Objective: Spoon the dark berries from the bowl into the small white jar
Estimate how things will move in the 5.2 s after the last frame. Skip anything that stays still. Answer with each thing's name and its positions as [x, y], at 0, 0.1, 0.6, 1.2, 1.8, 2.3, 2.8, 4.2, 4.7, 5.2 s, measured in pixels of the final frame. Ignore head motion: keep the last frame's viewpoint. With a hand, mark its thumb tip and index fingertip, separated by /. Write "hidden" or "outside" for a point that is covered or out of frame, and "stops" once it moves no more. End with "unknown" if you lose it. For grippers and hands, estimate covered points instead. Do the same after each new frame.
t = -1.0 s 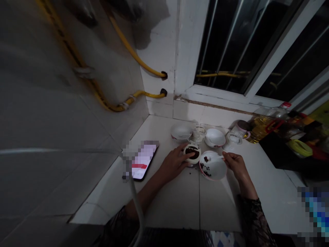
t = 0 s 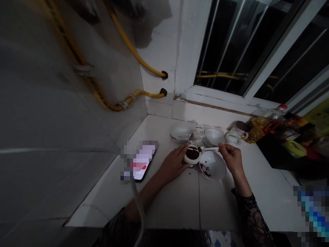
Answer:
small white plastic spoon: [210, 149] [206, 149] [208, 147] [215, 151] [214, 162] [210, 165] [211, 159] [212, 148] [211, 165] [211, 160]
right hand: [219, 143]/[219, 154] [214, 144]/[214, 153] [216, 148]/[215, 152] [222, 149]/[221, 156] [218, 155]/[220, 165] [212, 156]/[219, 167] [219, 153]/[221, 163] [221, 148]/[219, 153] [215, 159]/[221, 168] [217, 153]/[219, 164]

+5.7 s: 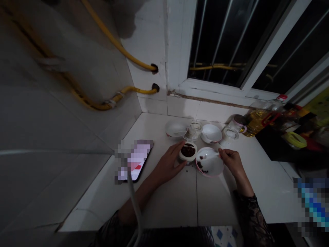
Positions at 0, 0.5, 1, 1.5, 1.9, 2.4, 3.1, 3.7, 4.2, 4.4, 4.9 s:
small white plastic spoon: [210, 155] [203, 147] [210, 146] [220, 151] [220, 153] [216, 155] [212, 157] [214, 162] [222, 180] [221, 183] [215, 183]
white bowl with red pattern: [210, 162] [210, 162] [210, 162] [210, 162] [210, 162] [210, 162] [210, 162] [212, 165] [218, 185] [217, 187] [209, 178]
left hand: [185, 161]/[185, 142] [178, 161]/[186, 143] [178, 160]/[188, 145] [185, 176]/[194, 169] [181, 177]/[188, 175] [184, 171]/[185, 175] [191, 180]/[197, 173] [207, 171]/[200, 160] [207, 202]/[200, 167] [209, 202]/[201, 166] [203, 194]/[194, 163]
right hand: [218, 148]/[220, 159] [212, 143]/[212, 152] [223, 147]/[220, 153] [234, 151]/[229, 160] [233, 152]/[228, 160] [227, 154]/[224, 161] [222, 155]/[220, 159] [224, 159]/[219, 160] [238, 183]/[231, 182] [234, 183]/[228, 184] [226, 179]/[226, 187]

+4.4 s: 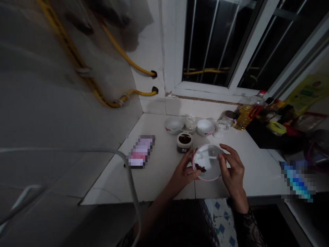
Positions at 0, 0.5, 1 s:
white bowl with red pattern: [208, 163] [202, 157] [201, 158]
right hand: [219, 155]/[216, 158] [215, 156]/[216, 165] [212, 153]/[212, 166]

